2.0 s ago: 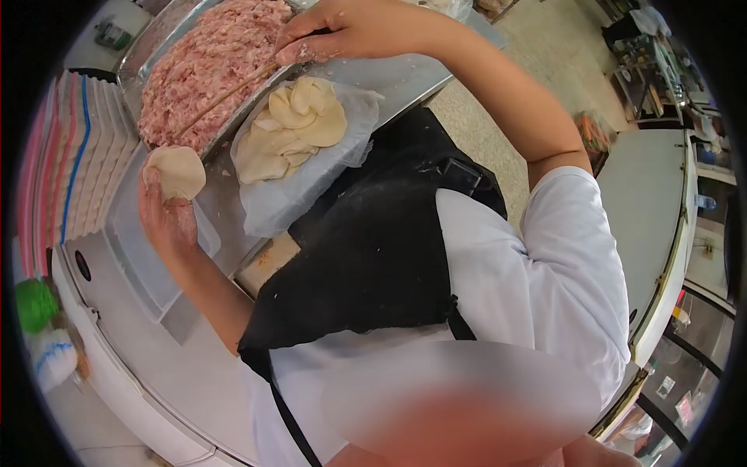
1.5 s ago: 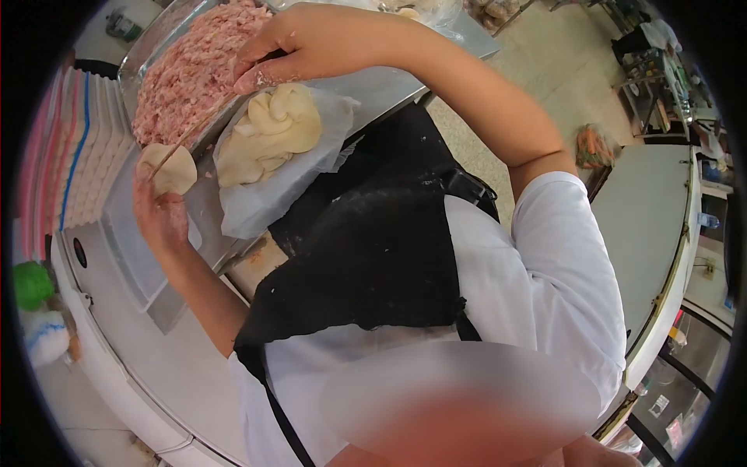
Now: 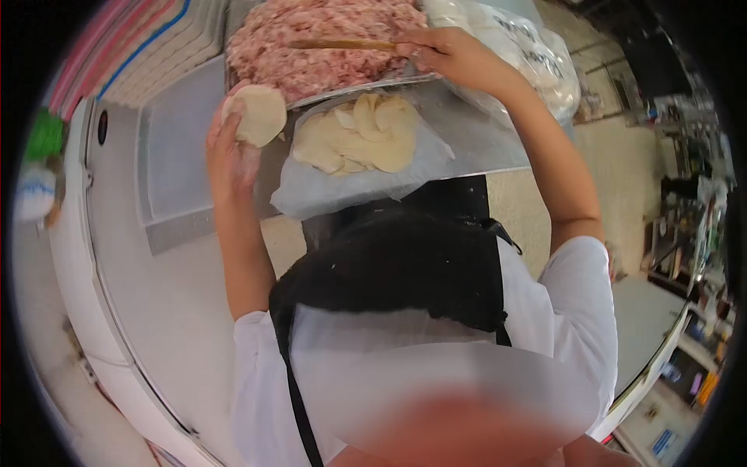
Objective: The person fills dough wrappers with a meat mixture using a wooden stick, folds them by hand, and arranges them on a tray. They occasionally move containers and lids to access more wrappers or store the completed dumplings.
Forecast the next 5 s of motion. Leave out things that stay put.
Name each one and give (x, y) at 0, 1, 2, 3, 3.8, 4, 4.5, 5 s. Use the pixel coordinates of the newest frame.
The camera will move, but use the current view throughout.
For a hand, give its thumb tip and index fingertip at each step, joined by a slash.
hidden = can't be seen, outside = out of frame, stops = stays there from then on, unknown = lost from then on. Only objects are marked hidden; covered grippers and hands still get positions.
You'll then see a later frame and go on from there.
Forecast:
wooden stick: (348, 44) (325, 86) (324, 87) (304, 41) (321, 46) (346, 14) (305, 53) (294, 50)
round dough wrapper: (256, 114) (218, 110) (197, 111) (259, 48) (270, 54) (282, 40) (263, 68) (250, 65)
left hand: (237, 104)/(246, 85) (198, 110)/(202, 91) (177, 113)/(182, 90) (213, 54)/(235, 24) (308, 70)/(284, 26) (319, 51)/(306, 19) (289, 73)/(274, 35) (282, 65)/(267, 37)
right hand: (408, 53)/(395, 39) (348, 81)/(362, 77) (341, 79)/(350, 76) (364, 44)/(349, 35) (406, 59)/(388, 48) (425, 37)/(408, 28) (380, 53)/(369, 44) (368, 50)/(349, 38)

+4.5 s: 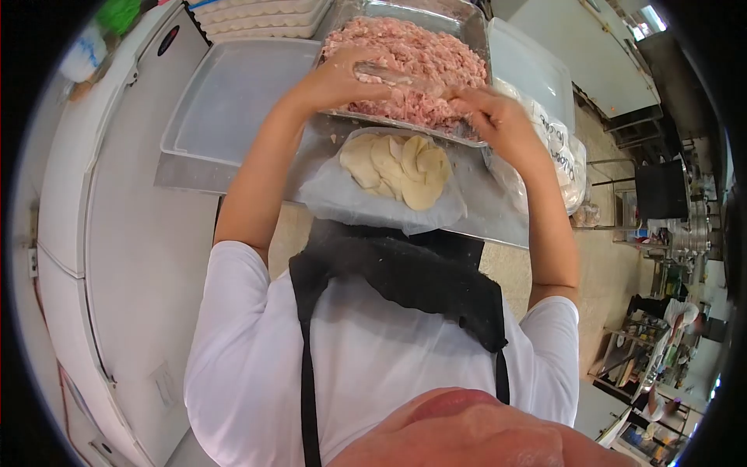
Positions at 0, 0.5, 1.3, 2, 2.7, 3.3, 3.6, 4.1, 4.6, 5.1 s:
wooden stick: (409, 82) (402, 75) (414, 59) (458, 75) (443, 82) (430, 97) (424, 104) (414, 117) (431, 101) (437, 85)
round dough wrapper: (369, 74) (362, 65) (313, 59) (304, 56) (283, 69) stops
left hand: (386, 90)/(388, 53) (387, 81)/(383, 51) (326, 74)/(320, 51) (311, 61)/(301, 31) (289, 77)/(279, 40) (413, 174)/(418, 160) (407, 170)/(406, 162) (391, 148)/(389, 137) (400, 182)/(405, 167) (418, 168)/(419, 160)
right hand: (463, 111)/(456, 101) (456, 105)/(445, 89) (460, 92)/(454, 79) (492, 104)/(491, 97) (478, 117)/(475, 110) (467, 118)/(474, 118) (431, 120)/(441, 120) (432, 118)/(438, 121) (443, 105)/(440, 112) (457, 105)/(440, 97)

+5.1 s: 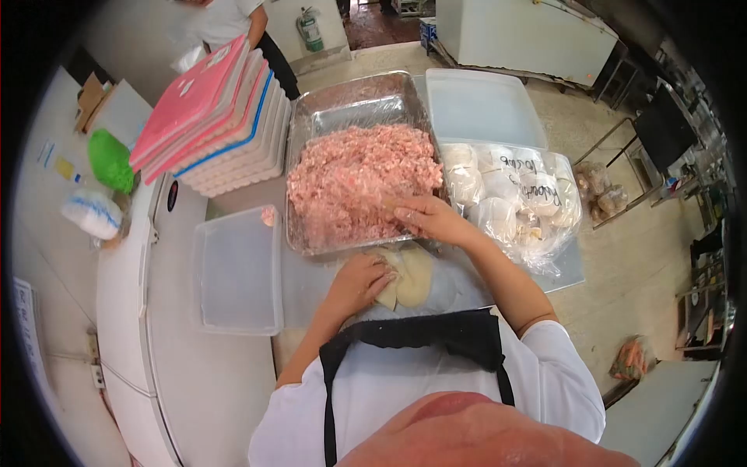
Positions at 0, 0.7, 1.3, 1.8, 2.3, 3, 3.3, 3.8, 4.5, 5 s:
wooden stick: (376, 200) (375, 197) (380, 196) (382, 198) (382, 198) (410, 178) (360, 178) (337, 188) (371, 205) (400, 185)
round dough wrapper: hidden (384, 279) (381, 268) (372, 274) (361, 232) (342, 199) (345, 189) (310, 193) (324, 209) (326, 214)
left hand: (389, 279)/(390, 271) (398, 282)/(386, 277) (382, 248)/(391, 248) (366, 260)/(379, 239) (344, 227)/(354, 207) (326, 191)/(336, 175) (305, 180)/(327, 163) (278, 179)/(302, 162) (342, 217)/(334, 187) (349, 221)/(334, 180)
right hand: (398, 212)/(386, 208) (400, 214)/(396, 218) (401, 218)/(394, 210) (397, 216)/(390, 202) (400, 220)/(392, 203) (424, 185)/(414, 189) (396, 199)/(391, 187) (403, 204)/(393, 192) (413, 212)/(404, 205) (440, 202)/(437, 192)

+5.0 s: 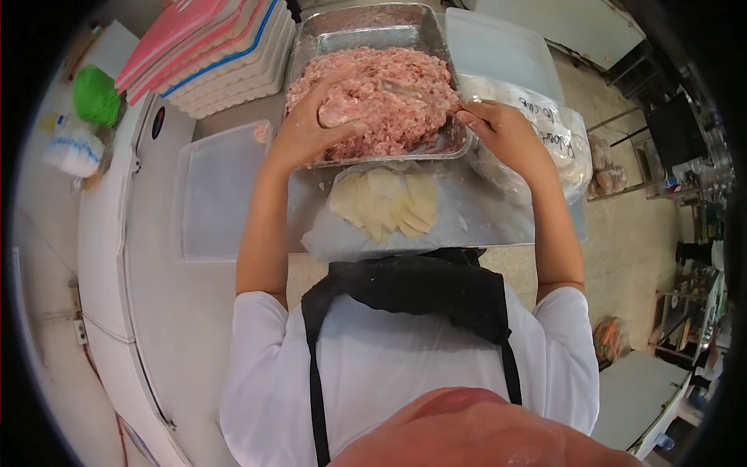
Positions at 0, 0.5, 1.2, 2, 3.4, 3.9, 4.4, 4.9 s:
wooden stick: (420, 97) (398, 110) (397, 93) (399, 79) (394, 151) (383, 130) (395, 108) (409, 84)
round dough wrapper: (340, 111) (341, 114) (343, 112) (243, 138) (249, 134) stops
round dough wrapper: hidden hidden hidden hidden hidden (378, 184) (372, 186) (359, 112)
left hand: (362, 126)/(348, 83) (359, 130)/(344, 106) (365, 129)/(359, 97) (247, 145)/(227, 119) (413, 196)/(410, 192) (374, 185)/(379, 175) (369, 183)/(381, 182) (340, 96)/(358, 88)
right hand: (463, 120)/(459, 112) (447, 124)/(442, 111) (446, 116)/(440, 102) (427, 107)/(416, 110) (419, 150)/(424, 149) (405, 135)/(410, 134) (366, 153)/(376, 147) (430, 95)/(419, 109)

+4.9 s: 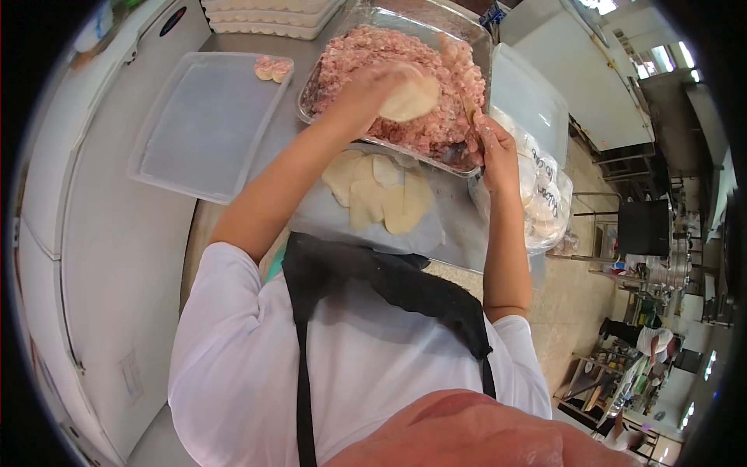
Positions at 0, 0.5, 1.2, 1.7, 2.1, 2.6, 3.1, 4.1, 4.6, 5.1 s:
wooden stick: (465, 96) (427, 112) (434, 114) (440, 116) (471, 118) (423, 126) (452, 152) (522, 437) (526, 433) (560, 274)
round dough wrapper: (410, 97) (369, 77) (393, 62) (376, 88) (371, 87) (382, 92) (385, 108) (531, 417) (539, 403) (542, 241)
left hand: (403, 74)/(419, 75) (341, 41)/(388, 38) (402, 80)/(397, 36) (396, 110)/(381, 92) (390, 108)/(387, 83) (393, 111)/(393, 87) (394, 124)/(400, 91) (511, 414)/(520, 416) (517, 401)/(531, 402) (524, 264)/(531, 248)
right hand: (479, 115)/(460, 121) (461, 138)/(460, 120) (488, 138)/(478, 128) (472, 147)/(471, 130) (492, 163)/(486, 156) (440, 158)/(444, 141) (477, 189)/(472, 175) (496, 458)/(501, 449) (501, 457)/(506, 447) (552, 322)/(560, 308)

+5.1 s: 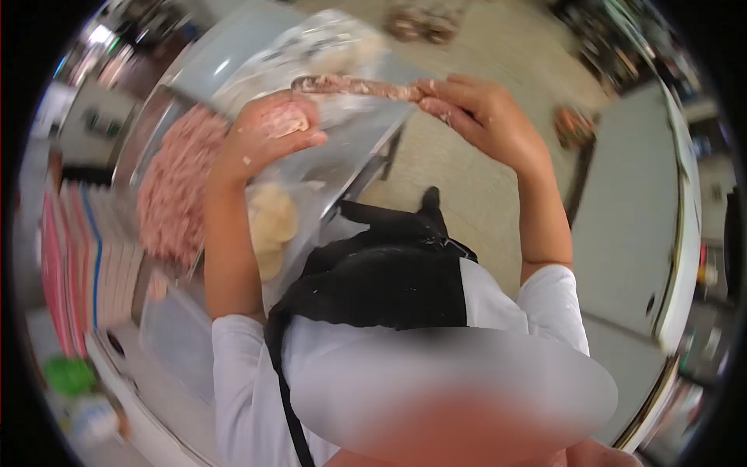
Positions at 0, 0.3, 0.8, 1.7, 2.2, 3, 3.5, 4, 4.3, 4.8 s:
wooden stick: (356, 86) (215, 160) (175, 239) (194, 160) (187, 136) (216, 176) (226, 177) (234, 182) (212, 169) (182, 190)
round dough wrapper: (287, 121) (187, 207) (164, 258) (148, 310) (158, 301) (150, 305) stops
round dough wrapper: hidden hidden hidden hidden hidden hidden hidden (220, 249) (219, 226) (168, 218)
left hand: (320, 141)/(310, 124) (213, 205)/(201, 189) (182, 259)/(163, 234) (156, 312)/(145, 306) (160, 300)/(138, 303) (266, 241)/(258, 230) (287, 236)/(281, 230) (208, 242)/(214, 235) (206, 226)/(208, 209) (135, 251)/(138, 218)
right hand: (425, 110)/(415, 90) (267, 136)/(259, 121) (203, 202)/(192, 208) (210, 156)/(210, 160) (210, 143)/(212, 147) (222, 148)/(227, 136) (229, 153)/(235, 141) (241, 163)/(251, 149) (229, 151)/(237, 147) (208, 165)/(202, 162)

